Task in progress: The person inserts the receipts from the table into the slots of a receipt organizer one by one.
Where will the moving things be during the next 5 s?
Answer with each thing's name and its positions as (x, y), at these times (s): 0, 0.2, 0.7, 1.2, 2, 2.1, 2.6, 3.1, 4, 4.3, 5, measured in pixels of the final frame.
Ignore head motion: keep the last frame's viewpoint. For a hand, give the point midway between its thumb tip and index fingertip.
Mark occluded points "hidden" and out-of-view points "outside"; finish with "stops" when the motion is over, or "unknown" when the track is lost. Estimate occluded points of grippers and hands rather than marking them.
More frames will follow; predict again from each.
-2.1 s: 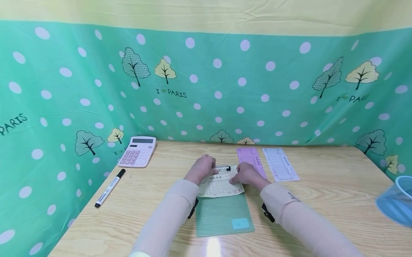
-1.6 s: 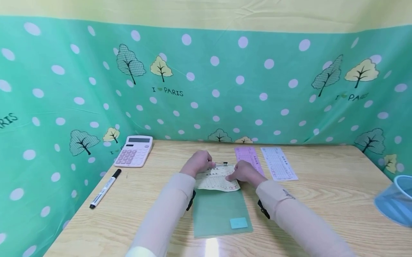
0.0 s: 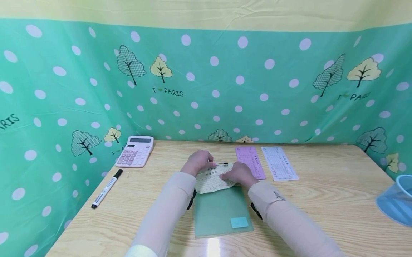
right hand: (225, 177) (225, 177) (227, 178) (226, 177) (225, 177) (225, 177) (226, 177) (225, 178) (226, 178) (229, 178) (252, 171)

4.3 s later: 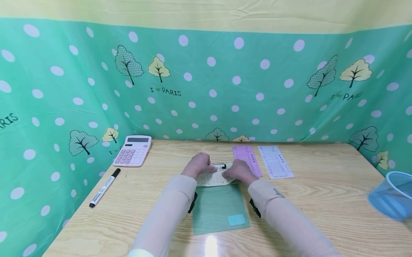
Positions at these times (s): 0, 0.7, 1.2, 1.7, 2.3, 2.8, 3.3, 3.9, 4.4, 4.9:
pink receipt: (247, 160) (247, 160) (245, 162) (246, 161) (247, 162) (247, 162) (248, 160) (242, 179) (220, 183) (218, 182)
right hand: (226, 176) (248, 169) (253, 174) (253, 175) (257, 171) (257, 171) (261, 162) (251, 170) (230, 174) (225, 176)

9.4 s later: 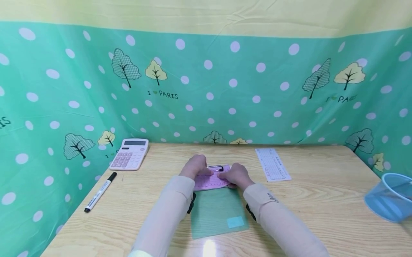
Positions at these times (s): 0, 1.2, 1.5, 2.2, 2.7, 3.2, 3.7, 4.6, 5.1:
white receipt: (273, 164) (273, 164) (273, 164) (273, 164) (273, 164) (270, 163) (272, 164) (278, 165) (282, 165)
right hand: (220, 178) (220, 178) (220, 178) (222, 176) (244, 174) (282, 175) (285, 177) (290, 178) (297, 172)

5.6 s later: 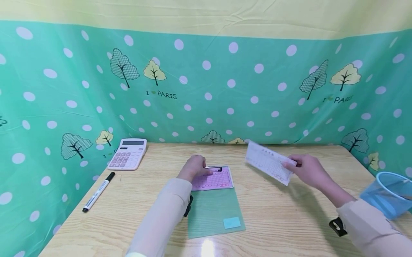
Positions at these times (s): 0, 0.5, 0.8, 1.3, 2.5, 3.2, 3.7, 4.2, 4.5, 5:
white receipt: (270, 163) (243, 172) (230, 180) (214, 188) (209, 187) (208, 181) stops
right hand: (283, 165) (257, 170) (243, 176) (226, 183) (219, 185) (219, 182) stops

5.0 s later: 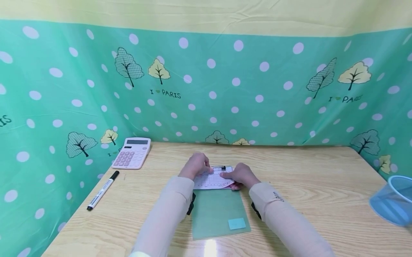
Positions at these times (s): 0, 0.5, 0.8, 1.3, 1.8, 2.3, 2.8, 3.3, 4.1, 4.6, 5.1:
left hand: (208, 173) (208, 173) (208, 174) (208, 173) (208, 174) (208, 174) (208, 174) (209, 174) (209, 173) (208, 172) (201, 178)
right hand: (224, 179) (224, 180) (227, 181) (233, 183) (231, 182) stops

